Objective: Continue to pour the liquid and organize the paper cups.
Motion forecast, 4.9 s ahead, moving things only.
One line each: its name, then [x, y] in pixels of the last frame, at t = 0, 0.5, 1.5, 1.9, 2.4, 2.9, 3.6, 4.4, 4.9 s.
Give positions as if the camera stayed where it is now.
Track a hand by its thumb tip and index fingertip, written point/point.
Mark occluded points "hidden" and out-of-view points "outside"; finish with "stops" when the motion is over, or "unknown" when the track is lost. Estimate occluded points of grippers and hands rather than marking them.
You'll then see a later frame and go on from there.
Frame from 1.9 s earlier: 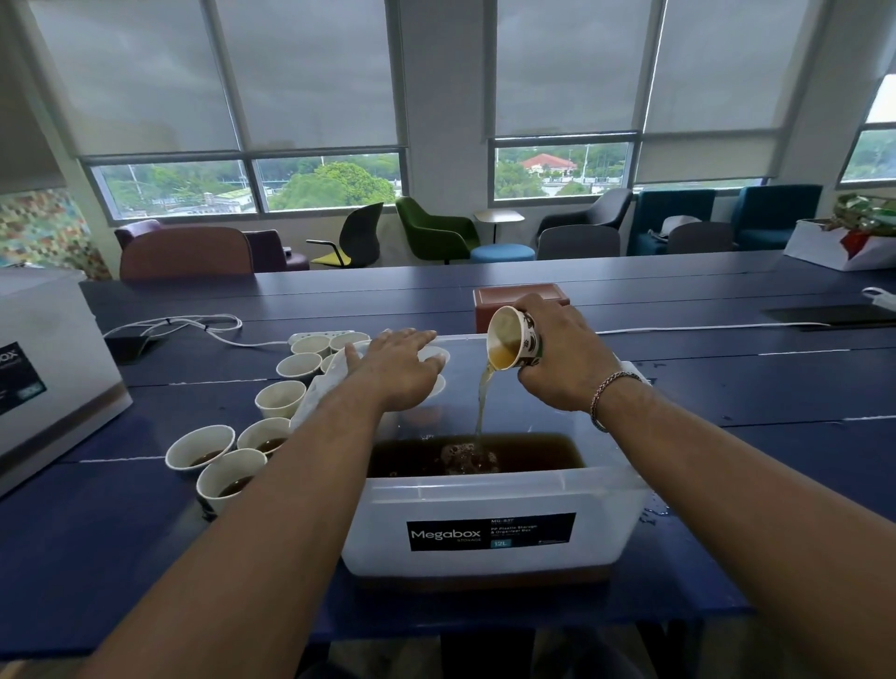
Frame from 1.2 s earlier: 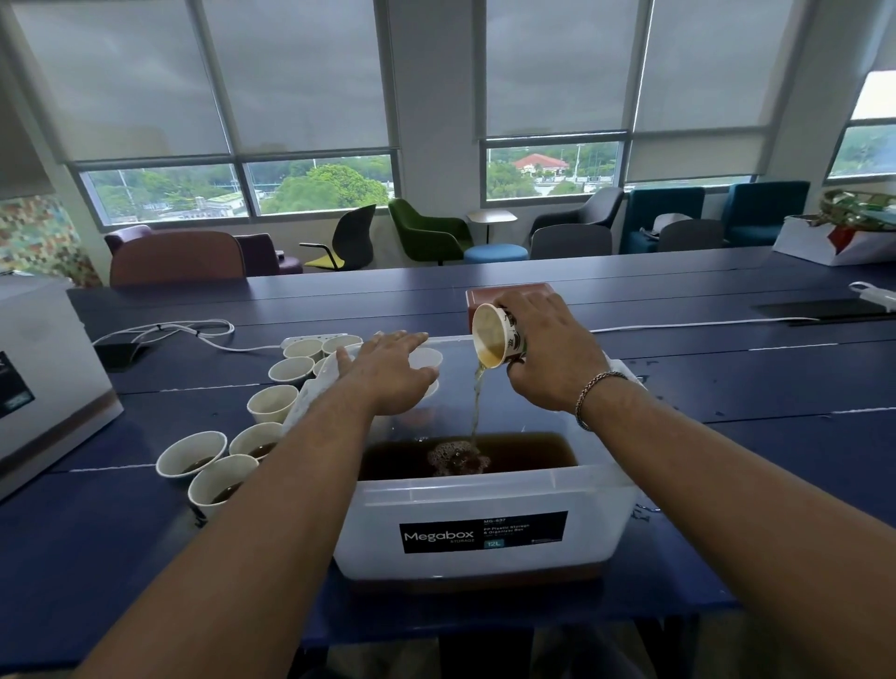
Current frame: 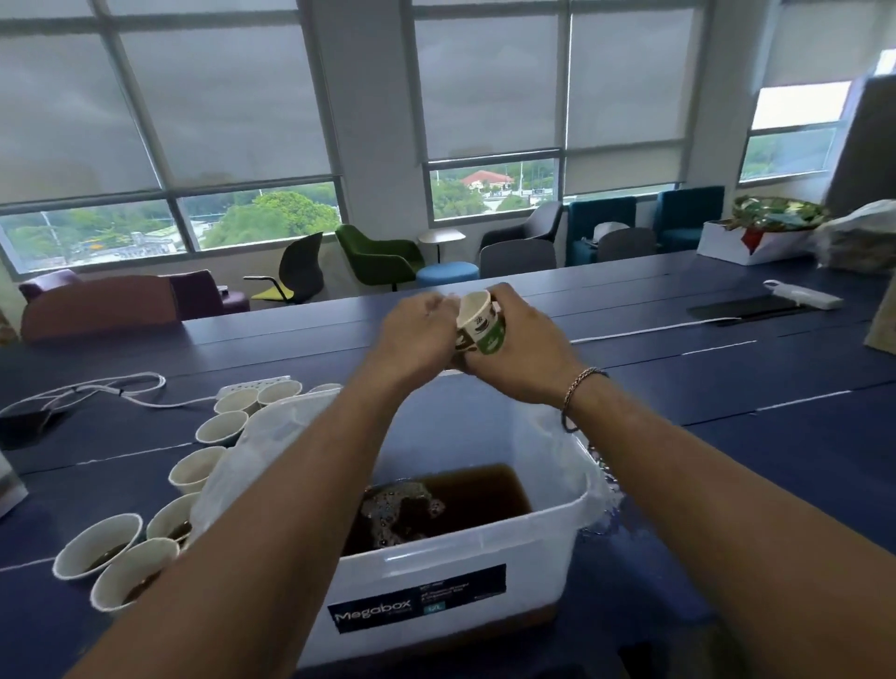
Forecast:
green and black patterned paper cup: [479, 322] [605, 426] hidden hidden [606, 452] stops
blue and orange paper cup: hidden [363, 399] [363, 399] [371, 393] [395, 331] [409, 324] [433, 394] [434, 415] [434, 395]
left hand: [455, 288]/[464, 311] [609, 338]/[595, 355] [349, 337]/[362, 320] [354, 343]/[367, 337] [372, 303]/[373, 328] [366, 280]/[375, 301] [360, 381]/[363, 378] [361, 391]/[364, 375] [365, 400]/[364, 373]
right hand: [447, 356]/[472, 307] [592, 433]/[615, 395] [376, 386]/[373, 386] [391, 388]/[391, 389] [408, 314]/[409, 314] [390, 347]/[389, 311] [423, 422]/[433, 365] [443, 449]/[436, 393] [432, 433]/[437, 378]

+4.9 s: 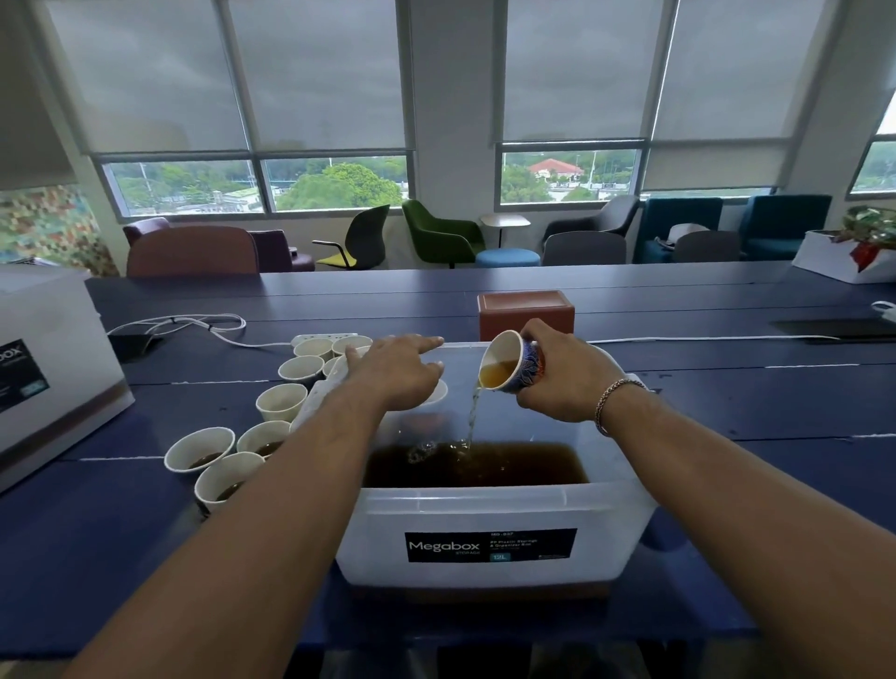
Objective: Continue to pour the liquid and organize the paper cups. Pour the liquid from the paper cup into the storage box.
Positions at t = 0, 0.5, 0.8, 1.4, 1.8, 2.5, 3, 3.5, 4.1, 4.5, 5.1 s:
blue and orange paper cup: [510, 363] [512, 352] [510, 354] [509, 351] [509, 349] [506, 339] [496, 359] [633, 274] [682, 427] hidden hidden
left hand: [443, 358]/[442, 333] [445, 364]/[443, 332] [446, 364]/[442, 332] [440, 365]/[440, 332] [438, 364]/[442, 332] [437, 365]/[440, 331] [439, 346]/[442, 333] [609, 254]/[603, 246] [646, 317]/[633, 307] [523, 311]/[523, 316] [426, 297]/[429, 305]
right hand: [506, 398]/[516, 345] [506, 388]/[518, 329] [506, 386]/[517, 327] [510, 380]/[516, 321] [514, 377]/[514, 316] [520, 364]/[509, 300] [507, 383]/[502, 322] [608, 304]/[641, 249] [652, 408]/[705, 373] [537, 318]/[544, 310] [433, 369]/[442, 375]

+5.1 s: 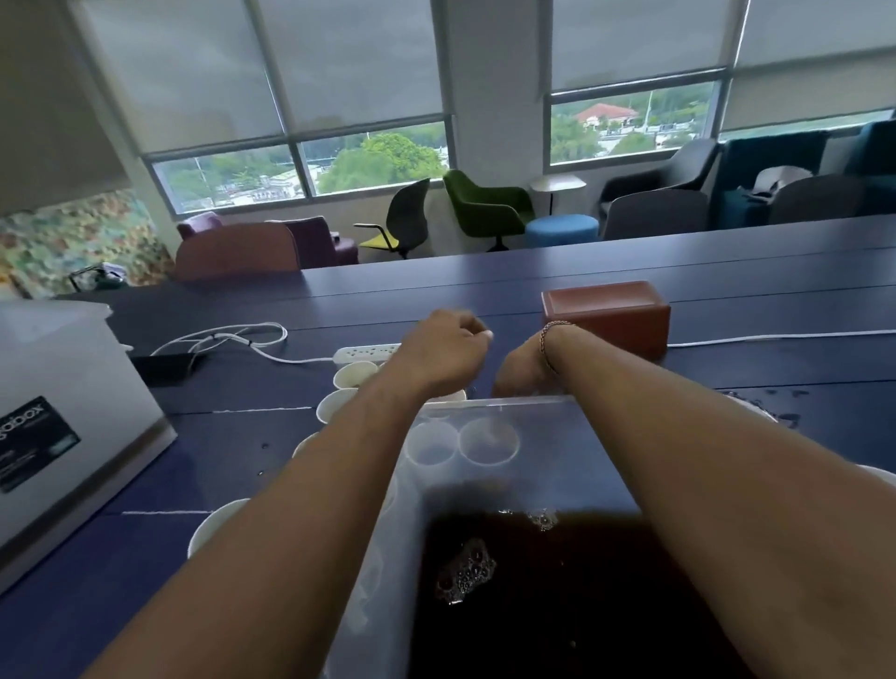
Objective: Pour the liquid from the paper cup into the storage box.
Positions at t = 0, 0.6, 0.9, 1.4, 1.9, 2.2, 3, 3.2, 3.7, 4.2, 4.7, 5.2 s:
blue and orange paper cup: [489, 445] [533, 361] [559, 308] [609, 353] [623, 435] [621, 459] [612, 441] [613, 427] [617, 408] [614, 404] [611, 405] [604, 389]
left hand: [489, 331]/[493, 338] [511, 335]/[498, 366] [538, 253]/[528, 296] [551, 288]/[566, 312] [505, 364]/[515, 386] [512, 371]/[517, 394] [514, 378]/[514, 410] [516, 375]/[515, 409] [520, 383]/[519, 389] stops
right hand: [501, 420]/[512, 425] [545, 342]/[546, 345] [562, 248]/[554, 262] [578, 379]/[583, 304] [605, 458]/[599, 382] [606, 486]/[598, 417] [601, 484]/[605, 419] [598, 466]/[602, 393] [600, 449]/[612, 361] [602, 441]/[615, 357] [610, 440]/[608, 354] [616, 429]/[608, 334]

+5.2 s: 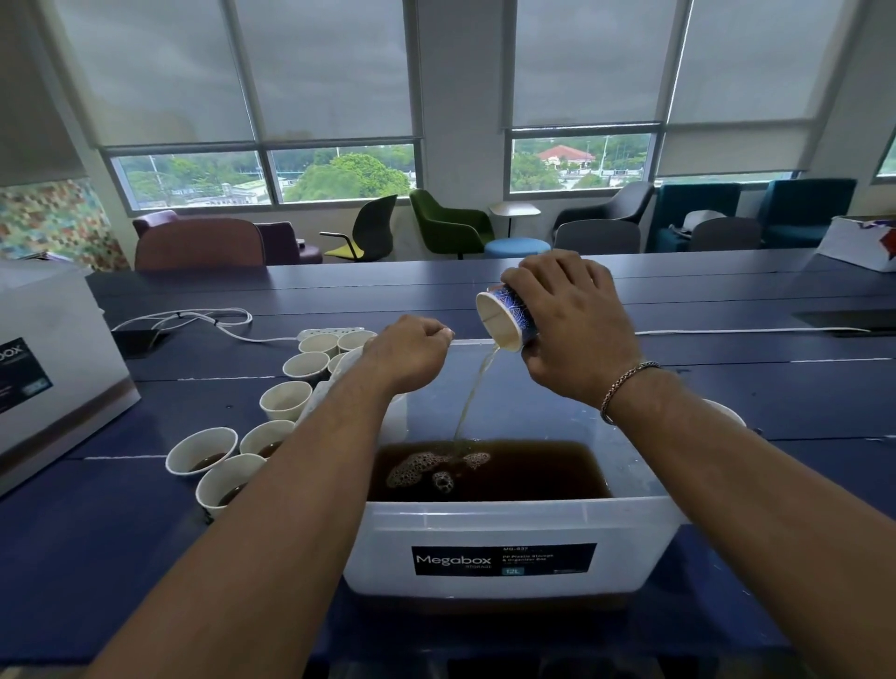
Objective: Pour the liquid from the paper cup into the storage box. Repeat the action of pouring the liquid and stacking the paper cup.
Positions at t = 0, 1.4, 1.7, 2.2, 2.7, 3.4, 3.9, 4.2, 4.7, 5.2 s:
blue and orange paper cup: [508, 316] [720, 416] stops
green and black patterned paper cup: hidden hidden hidden [394, 342] [394, 342] [451, 284] [508, 277] [526, 316] [528, 369] [523, 387]
left hand: [449, 325]/[456, 335] [647, 296]/[642, 301] [468, 285]/[471, 292] [373, 296]/[380, 304] [380, 294]/[387, 300] [433, 269]/[431, 283] [483, 246]/[483, 267] [485, 270]/[487, 299] [455, 325]/[453, 352] [459, 333]/[464, 334]
right hand: [519, 352]/[513, 280] [665, 366]/[696, 330] [482, 311]/[476, 306] [419, 339]/[416, 348] [421, 346]/[427, 352] [474, 278]/[480, 281] [503, 279]/[528, 243] [508, 318]/[527, 285] [511, 394]/[521, 342] [523, 418]/[523, 367]

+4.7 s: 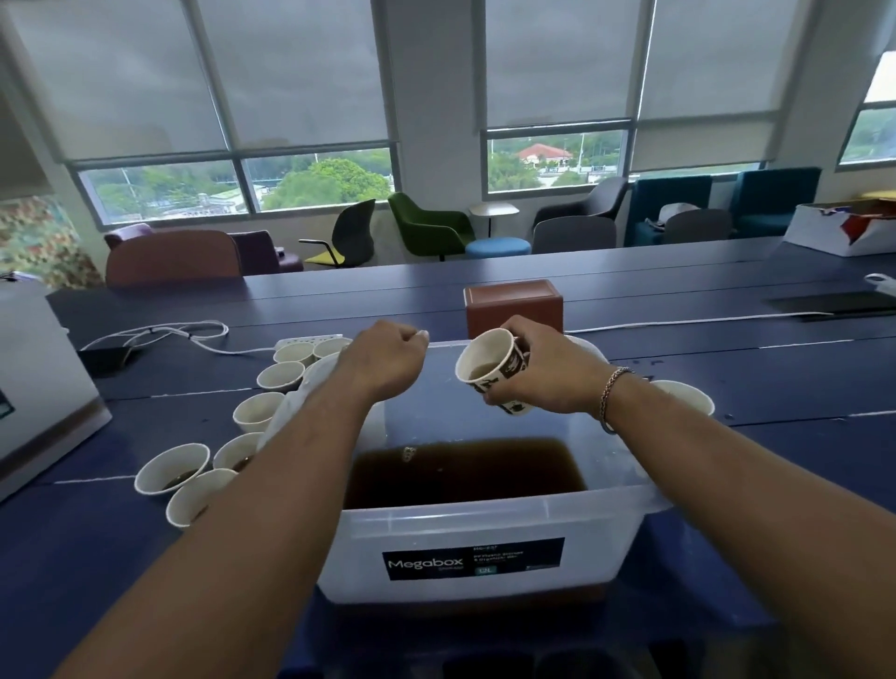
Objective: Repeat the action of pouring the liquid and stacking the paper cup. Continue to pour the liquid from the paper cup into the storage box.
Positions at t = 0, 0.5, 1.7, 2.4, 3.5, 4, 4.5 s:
green and black patterned paper cup: [496, 370] [490, 388] [490, 348] [487, 331] [686, 379] hidden hidden
left hand: [423, 328]/[423, 356] [428, 337]/[434, 337] [434, 346]/[435, 339] [436, 349]/[438, 339] [661, 304]/[637, 343] [450, 282]/[446, 300] [360, 285]/[360, 305]
right hand: [479, 395]/[488, 343] [493, 418]/[491, 368] [496, 379]/[487, 315] [501, 368]/[481, 294] [653, 399]/[691, 349] [484, 315]/[484, 309] [390, 355]/[384, 359]

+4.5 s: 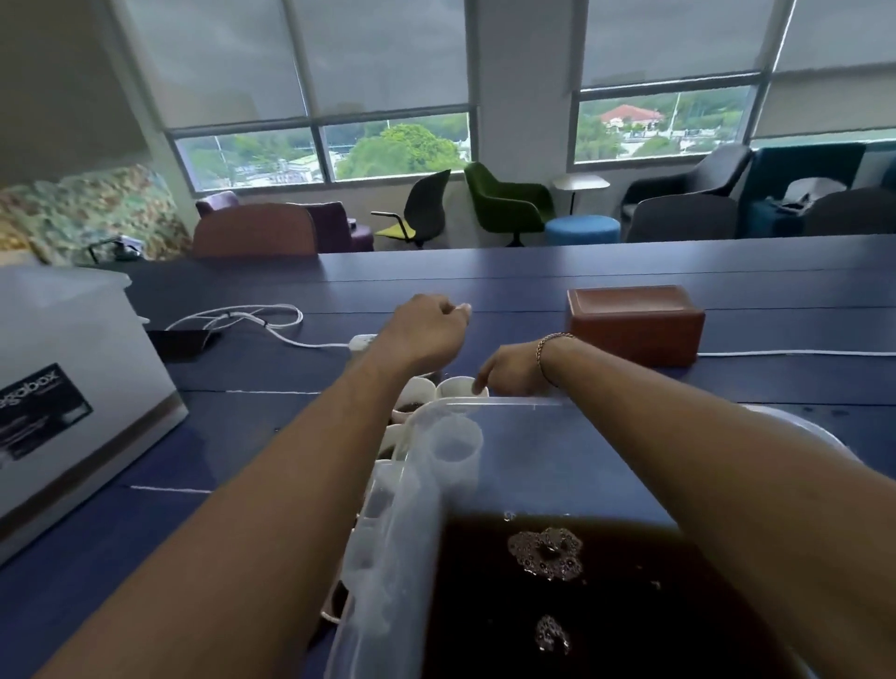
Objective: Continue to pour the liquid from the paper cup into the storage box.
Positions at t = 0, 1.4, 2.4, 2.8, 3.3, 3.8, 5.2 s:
blue and orange paper cup: [461, 392] [651, 377] [649, 482] [644, 489] [654, 447] [658, 436] [644, 418]
left hand: [465, 302]/[460, 325] [601, 315]/[599, 338] [537, 409]/[551, 388] [542, 409]/[549, 385] stops
right hand: [492, 389]/[481, 389] [623, 410]/[634, 333] [652, 539]/[641, 454] [657, 554]/[646, 476] [653, 505]/[660, 423] [653, 486]/[664, 392] [662, 469]/[653, 363]

